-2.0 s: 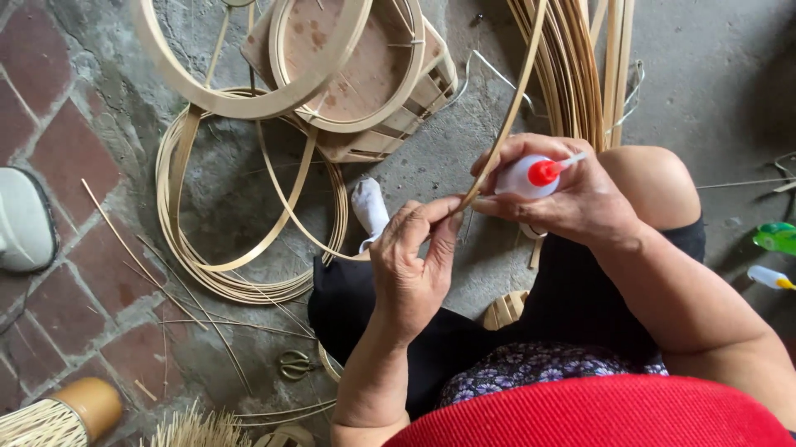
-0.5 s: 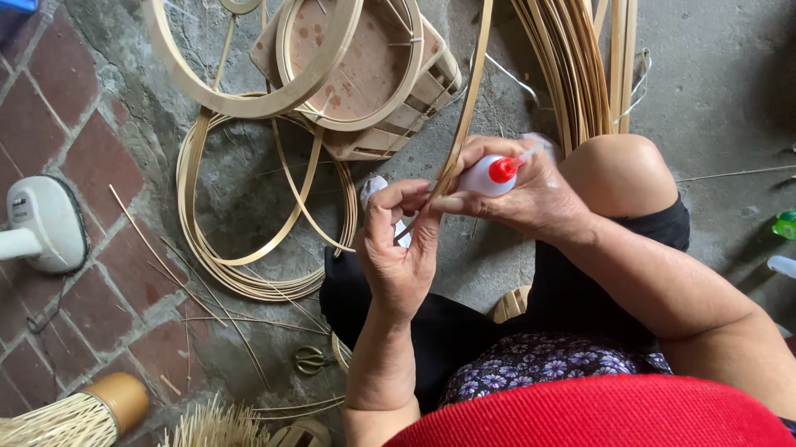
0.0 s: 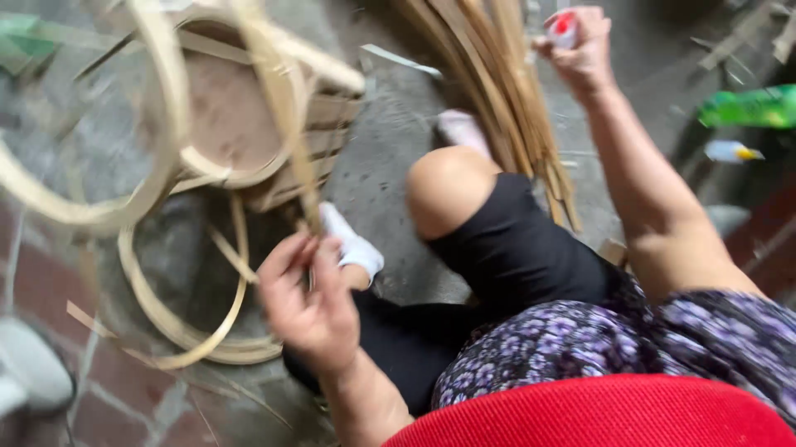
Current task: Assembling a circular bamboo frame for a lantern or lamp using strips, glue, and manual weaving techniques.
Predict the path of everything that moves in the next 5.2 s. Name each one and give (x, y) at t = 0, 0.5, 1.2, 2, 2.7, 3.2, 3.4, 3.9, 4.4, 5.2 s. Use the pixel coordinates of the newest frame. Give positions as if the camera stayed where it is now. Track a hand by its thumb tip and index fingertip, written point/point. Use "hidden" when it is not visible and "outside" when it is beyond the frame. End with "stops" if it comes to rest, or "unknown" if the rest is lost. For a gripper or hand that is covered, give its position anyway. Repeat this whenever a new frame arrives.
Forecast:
white glue bottle with red cap: (562, 30) (596, 96) (559, 134) stops
long curved bamboo strip: (284, 118) (337, 141) (350, 142) (340, 140) stops
left hand: (332, 248)/(307, 235) (345, 244)/(322, 231) (342, 236)/(335, 214) (348, 226)/(341, 223) (342, 232)/(337, 227) (341, 238)/(334, 237) stops
right hand: (543, 42)/(556, 29) (592, 87)/(616, 79) (365, 245)/(364, 221) (361, 221)/(360, 211) (366, 219)/(353, 195) (364, 232)/(357, 214) (361, 231)/(359, 214) (356, 223)/(351, 205) (356, 227)/(344, 200) (367, 180)/(347, 166)

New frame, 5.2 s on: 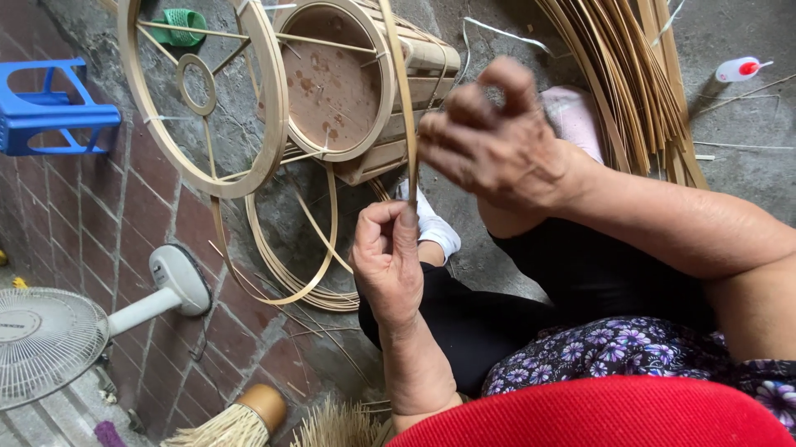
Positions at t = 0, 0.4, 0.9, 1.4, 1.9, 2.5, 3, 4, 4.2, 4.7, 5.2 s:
long curved bamboo strip: (408, 114) (404, 124) (405, 131) (400, 138) (398, 144) (409, 143) (400, 145) (403, 144) (400, 146) (405, 146) (407, 148)
right hand: (440, 152)/(416, 139) (430, 133)/(418, 131) (420, 158)/(424, 147) (420, 146)/(410, 138) (430, 141)/(416, 132) (428, 178)/(423, 167) (415, 172)/(428, 164) (428, 193)/(429, 192) (421, 196)/(422, 179) (426, 185)/(437, 183) (429, 185)/(440, 209)

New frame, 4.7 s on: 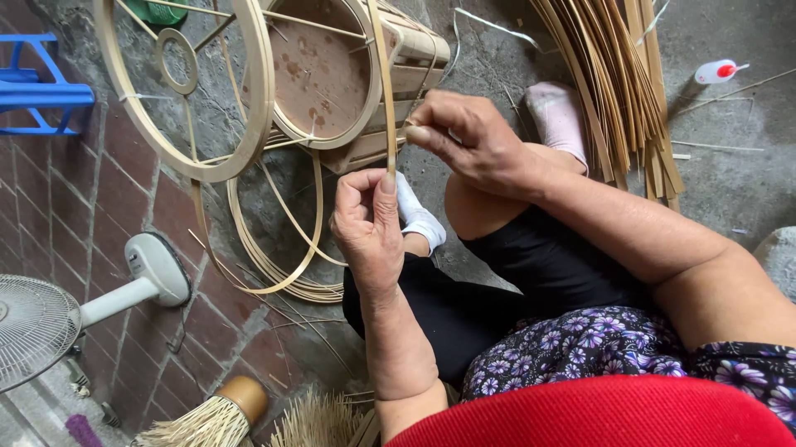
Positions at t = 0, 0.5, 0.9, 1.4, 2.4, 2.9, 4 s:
long curved bamboo strip: (389, 99) (392, 101) (406, 102) (389, 100) (373, 180) (369, 190) (376, 180)
left hand: (389, 177)/(388, 181) (390, 176)/(387, 182) (401, 181)/(396, 182) (386, 187)/(384, 187) (368, 198)/(360, 197) (372, 205)/(353, 203) (371, 212)/(348, 217)
right hand: (410, 141)/(421, 141) (413, 140)/(423, 168) (395, 138)/(407, 163) (396, 124)/(378, 95) (387, 180)/(368, 165) (386, 186)/(371, 175) (403, 138)/(381, 124)

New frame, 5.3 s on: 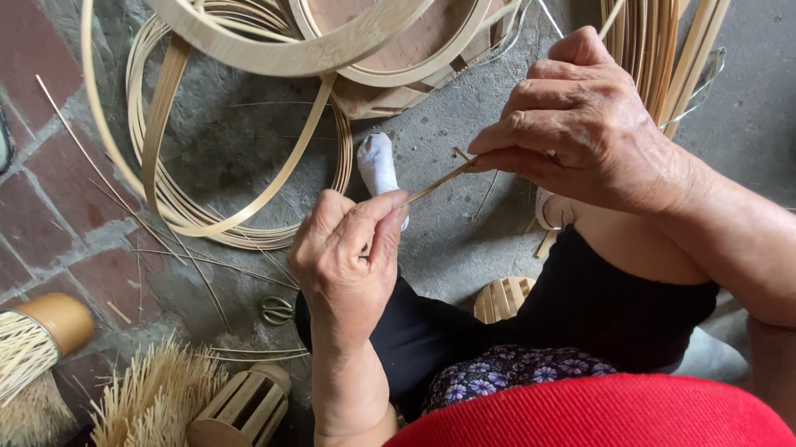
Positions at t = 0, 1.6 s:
long curved bamboo strip: (440, 181) outside
left hand: (405, 205)/(398, 193) (388, 243)/(381, 238)
right hand: (475, 177)/(475, 151) (730, 37)/(726, 22)

